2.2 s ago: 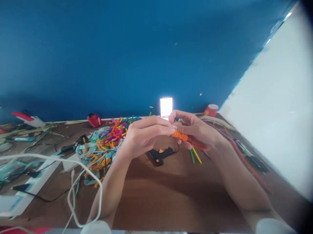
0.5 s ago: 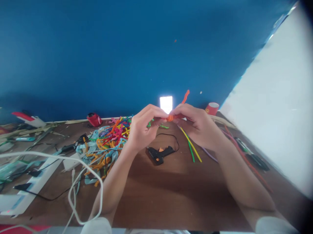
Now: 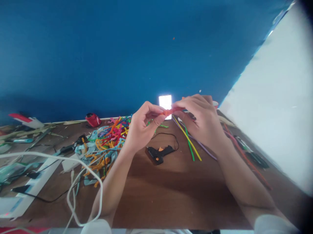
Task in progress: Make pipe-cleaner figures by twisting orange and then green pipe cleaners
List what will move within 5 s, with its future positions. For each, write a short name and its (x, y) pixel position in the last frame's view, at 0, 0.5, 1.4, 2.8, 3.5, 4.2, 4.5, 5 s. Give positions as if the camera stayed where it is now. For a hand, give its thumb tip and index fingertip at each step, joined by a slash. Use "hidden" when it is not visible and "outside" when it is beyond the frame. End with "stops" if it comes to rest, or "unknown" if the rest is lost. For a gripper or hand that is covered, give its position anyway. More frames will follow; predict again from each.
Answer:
twisted orange pipe-cleaner figure: (172, 110) (169, 112) (168, 112) (167, 117) (172, 119) stops
left hand: (167, 118)/(162, 114) (165, 119)/(159, 117) (163, 118)/(161, 112) (167, 122)/(166, 118) (166, 130)/(165, 121) (165, 130)/(159, 117) (165, 132)/(160, 112) (165, 131)/(162, 123)
right hand: (176, 111)/(172, 110) (172, 112)/(166, 111) (171, 114)/(167, 112) (173, 117)/(169, 120) (173, 121)/(171, 109) (173, 119)/(170, 119) stops

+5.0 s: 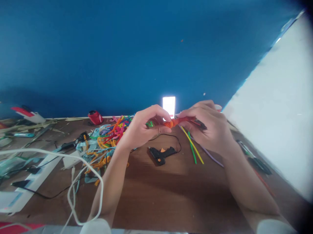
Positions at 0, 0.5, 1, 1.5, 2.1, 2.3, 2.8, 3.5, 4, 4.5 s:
left hand: (174, 132)/(171, 123) (171, 128)/(167, 123) (172, 128)/(171, 124) (173, 129)/(177, 115) (172, 130)/(169, 118) (173, 130)/(165, 120) (178, 132)/(173, 116) (177, 135)/(175, 124) (176, 134)/(174, 126) (174, 132)/(173, 114)
right hand: (181, 121)/(180, 120) (181, 120)/(178, 121) (182, 120)/(178, 121) (183, 121)/(179, 121) (182, 123)/(177, 123) (183, 123)/(176, 123) (181, 123)/(178, 119) (179, 126)/(177, 123) stops

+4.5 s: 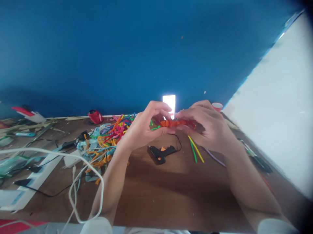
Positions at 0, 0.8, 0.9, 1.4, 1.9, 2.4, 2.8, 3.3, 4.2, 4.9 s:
twisted orange pipe-cleaner figure: (179, 123) (179, 122) (179, 122) (178, 122) (178, 122) (179, 121) (179, 121) (180, 123) (182, 135) (179, 126)
left hand: (173, 131)/(172, 112) (173, 131)/(167, 106) (173, 132)/(171, 114) (173, 130)/(170, 104) (173, 129)/(173, 118) (172, 125)/(160, 94) (172, 125)/(170, 102) (168, 120)/(169, 103) (155, 107)/(142, 84) (161, 108)/(157, 114)
right hand: (178, 125)/(175, 120) (179, 124)/(176, 118) (179, 124)/(176, 117) (178, 125)/(175, 113) (179, 124)/(172, 108) (178, 123)/(173, 107) (178, 123)/(172, 108) (177, 123)/(170, 108) (184, 133)/(180, 127) (181, 125)/(172, 123)

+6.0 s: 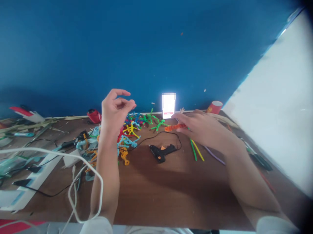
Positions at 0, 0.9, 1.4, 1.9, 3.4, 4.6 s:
twisted orange pipe-cleaner figure: (178, 127) (177, 128) (177, 130) (177, 129) (176, 130) (178, 120)
left hand: (136, 102)/(131, 94) (159, 110)/(157, 113) (158, 113)/(157, 113) (159, 111)/(160, 110) (160, 113)/(158, 112) (171, 119)/(177, 115)
right hand: (178, 127)/(174, 118) (179, 126)/(173, 123) (183, 126)/(171, 122) (183, 126)/(171, 122) (179, 128)/(174, 127) (177, 121)/(176, 118)

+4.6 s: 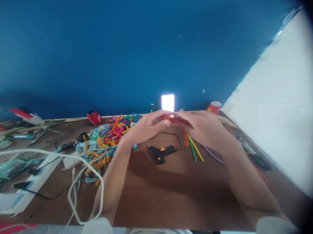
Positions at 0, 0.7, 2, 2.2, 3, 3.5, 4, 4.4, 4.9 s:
twisted orange pipe-cleaner figure: (177, 121) (166, 114) (164, 114) (164, 118) (165, 117) (161, 113) (167, 119) stops
long orange pipe cleaner: (251, 164) (251, 164) (251, 164) (240, 156) (208, 134) (193, 124) (202, 130) (203, 128) (201, 133)
thin rubber band: hidden hidden hidden hidden hidden hidden (174, 111) (179, 101) hidden
left hand: (171, 120)/(177, 115) (162, 107)/(161, 101) (170, 115)/(166, 117) (171, 115)/(164, 118) (171, 115)/(167, 116) (168, 112)/(166, 114) (173, 119)/(174, 121) stops
right hand: (177, 121)/(175, 119) (172, 123)/(175, 125) (181, 116)/(179, 116) (205, 106)/(209, 109) unknown

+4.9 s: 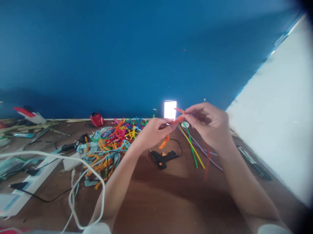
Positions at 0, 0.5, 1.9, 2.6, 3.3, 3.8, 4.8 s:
twisted orange pipe-cleaner figure: (172, 124) (169, 120) (163, 119) (157, 114) (161, 117) (155, 114) (165, 119)
long orange pipe cleaner: (206, 140) (204, 141) (198, 146) (189, 145) (192, 148) (190, 140) (196, 140)
left hand: (179, 124)/(180, 128) (173, 120)/(175, 124) (167, 117)/(166, 121) (161, 105)/(163, 110) (166, 108)/(167, 115) (159, 104)/(160, 114) (170, 115)/(171, 122)
right hand: (186, 115)/(186, 112) (179, 122)/(178, 120) (178, 123)/(175, 114) (178, 124)/(175, 111) (171, 120)/(170, 124) (186, 114)/(184, 118) (180, 116)/(176, 121)

